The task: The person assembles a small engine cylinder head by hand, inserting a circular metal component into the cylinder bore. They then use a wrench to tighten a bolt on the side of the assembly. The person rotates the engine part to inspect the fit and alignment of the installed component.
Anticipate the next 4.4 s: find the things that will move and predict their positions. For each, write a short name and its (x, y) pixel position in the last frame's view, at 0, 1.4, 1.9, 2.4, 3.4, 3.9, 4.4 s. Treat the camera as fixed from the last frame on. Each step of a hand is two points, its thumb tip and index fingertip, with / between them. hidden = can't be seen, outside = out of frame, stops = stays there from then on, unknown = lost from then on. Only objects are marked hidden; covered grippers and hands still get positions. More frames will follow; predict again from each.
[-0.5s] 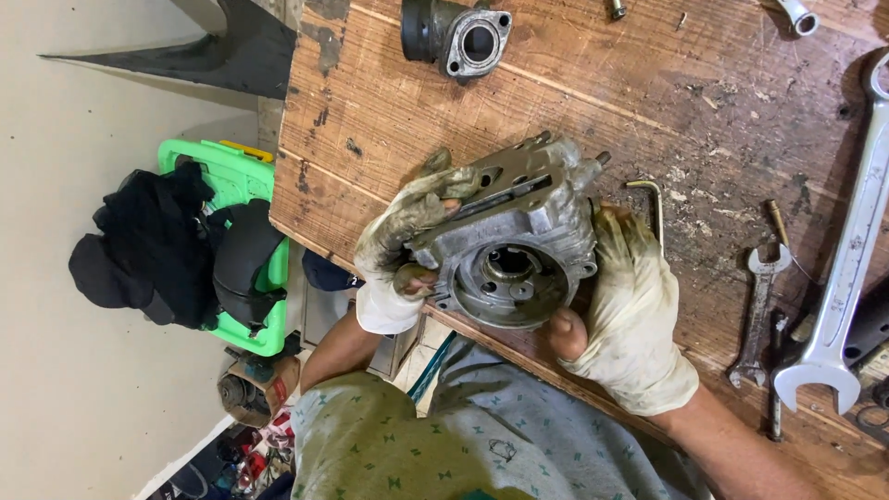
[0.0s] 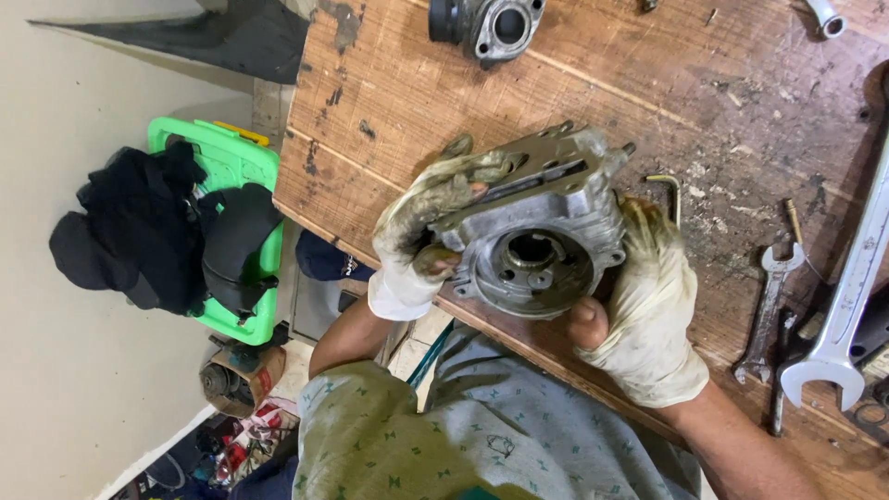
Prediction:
grey metal engine cylinder head: (531, 225) (494, 205) (484, 233) (474, 246) (446, 250) (448, 264) (458, 258)
left hand: (476, 287)/(454, 168) (424, 232)/(385, 158) (415, 242)/(383, 185) (407, 247)/(371, 178) (375, 248)/(351, 199) (369, 293)/(364, 235) (406, 277)/(376, 228)
right hand: (580, 298)/(631, 207) (551, 277)/(601, 212) (535, 294)/(565, 254) (521, 294)/(562, 250) (481, 318)/(524, 274) (507, 310)/(552, 247) (503, 320)/(545, 252)

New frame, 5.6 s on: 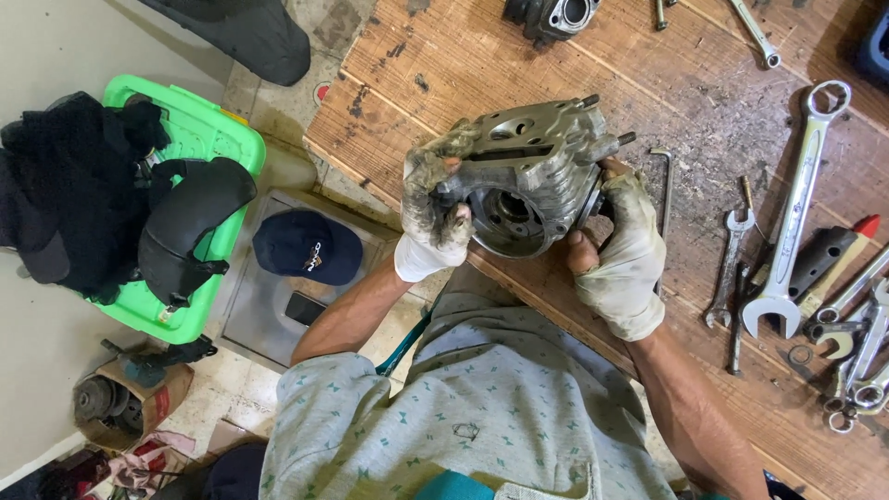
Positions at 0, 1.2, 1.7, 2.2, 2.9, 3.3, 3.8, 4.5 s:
thin brass-coloured bolt: (747, 193) (747, 193) hidden hidden hidden (538, 240) (524, 238) hidden
left hand: (462, 206)/(440, 156) (481, 193)/(452, 147) (476, 209)/(437, 169) (477, 212)/(452, 170) (477, 216)/(460, 175) (480, 212)/(456, 169) (488, 206)/(450, 164) (478, 219)/(460, 176)
right hand: (569, 229)/(607, 171) (594, 229)/(614, 173) (816, 200)/(806, 193) (777, 154)/(761, 142) (580, 285)/(603, 282) (548, 276)/(544, 263) (538, 249)/(536, 251) (534, 249)/(527, 239)

